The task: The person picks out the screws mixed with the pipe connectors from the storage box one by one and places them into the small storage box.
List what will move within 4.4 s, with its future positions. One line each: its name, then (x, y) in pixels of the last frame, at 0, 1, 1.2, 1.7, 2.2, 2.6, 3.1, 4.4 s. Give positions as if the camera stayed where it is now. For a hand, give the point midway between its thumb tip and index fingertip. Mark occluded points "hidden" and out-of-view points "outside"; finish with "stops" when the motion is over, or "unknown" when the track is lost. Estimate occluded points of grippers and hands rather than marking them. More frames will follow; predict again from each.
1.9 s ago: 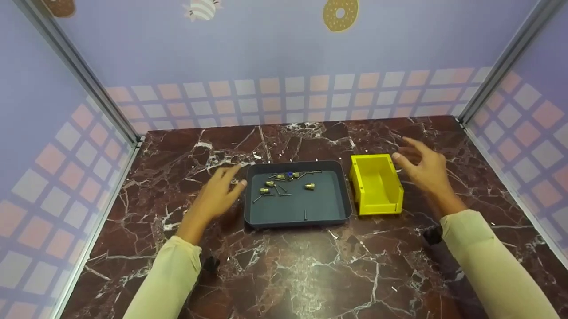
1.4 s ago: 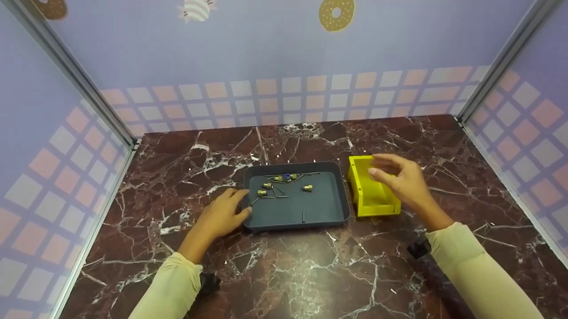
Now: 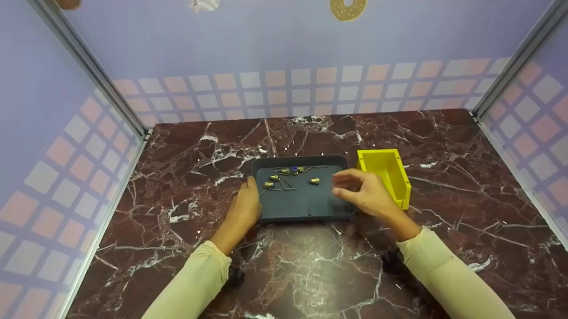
thin dark metal screw: (310, 209) (310, 209) (310, 209) (310, 209) (309, 209) (311, 207) (311, 203) (352, 176)
right hand: (330, 182) (314, 193) (311, 194) (307, 196) (304, 199) (308, 199) (308, 197) (350, 169)

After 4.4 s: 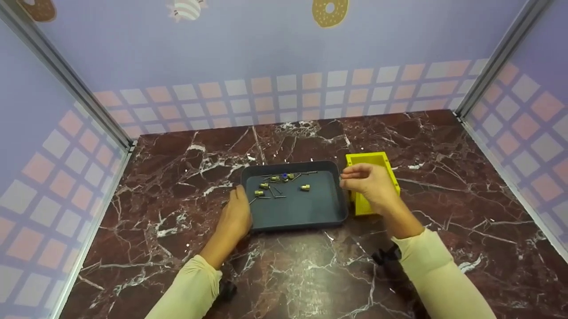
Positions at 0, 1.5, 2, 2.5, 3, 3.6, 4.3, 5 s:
right hand: (339, 174) (364, 164) (356, 167) (338, 169) (323, 171) (302, 178) (284, 184) (280, 187)

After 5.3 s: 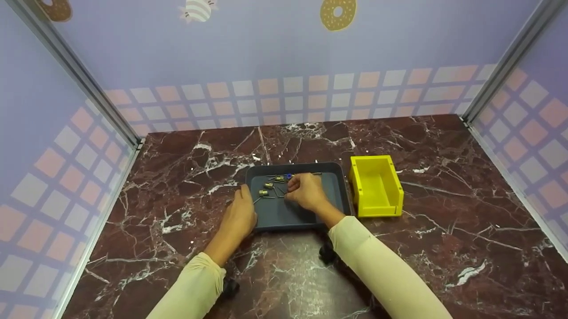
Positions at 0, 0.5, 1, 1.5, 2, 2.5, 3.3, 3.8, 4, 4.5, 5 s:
thin dark metal screw: (283, 197) (283, 197) (283, 196) (283, 195) (282, 194) (283, 193) (296, 191) (297, 191) (298, 191) (302, 190) (327, 176)
right hand: (284, 189) (283, 188) (283, 189) (283, 189) (281, 189) (282, 189) (295, 189) (297, 191) (297, 190) (301, 186) (326, 172)

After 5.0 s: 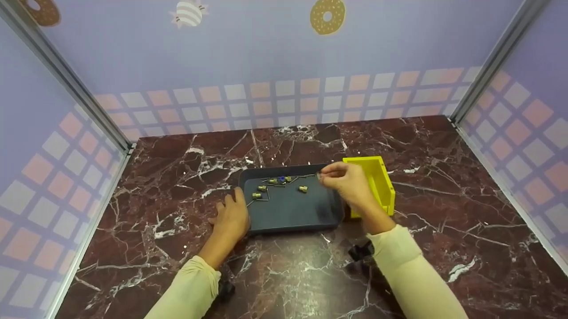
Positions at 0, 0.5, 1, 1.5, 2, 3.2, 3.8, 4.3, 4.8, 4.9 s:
thin dark metal screw: (319, 177) (357, 166) (373, 170) (371, 172) (371, 194) stops
right hand: (319, 173) (355, 162) (371, 165) (371, 166) (371, 166) (318, 167) (306, 170) (309, 172) stops

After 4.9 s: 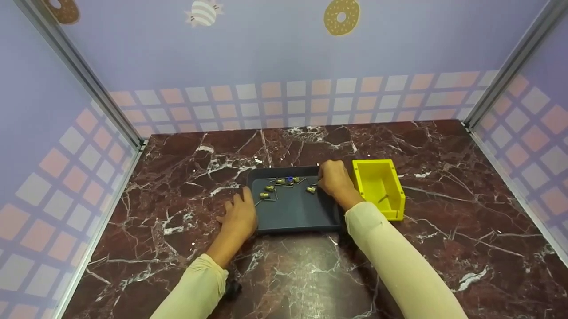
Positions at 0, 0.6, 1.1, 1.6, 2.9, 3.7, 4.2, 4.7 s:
thin dark metal screw: (319, 181) (317, 186) (317, 185) (322, 182) (377, 168) (380, 174) (374, 193) (374, 193)
right hand: (317, 177) (314, 185) (315, 183) (320, 180) (374, 166) (378, 170) (379, 170) (371, 167)

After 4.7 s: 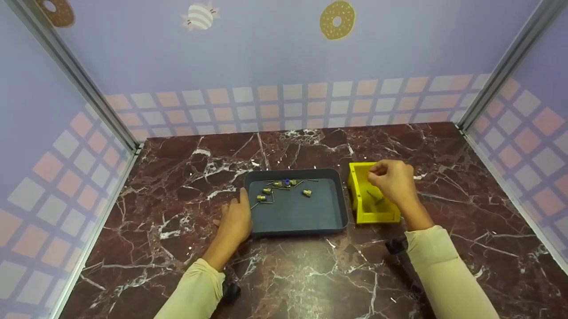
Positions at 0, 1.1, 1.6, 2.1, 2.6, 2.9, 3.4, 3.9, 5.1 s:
thin dark metal screw: (312, 181) (312, 181) (312, 181) (314, 183) (316, 187) (315, 185) (323, 174) (359, 164) (375, 186)
right hand: (367, 169) (314, 171) (312, 174) (313, 179) (314, 184) (313, 184) (325, 173) (358, 163) (367, 166)

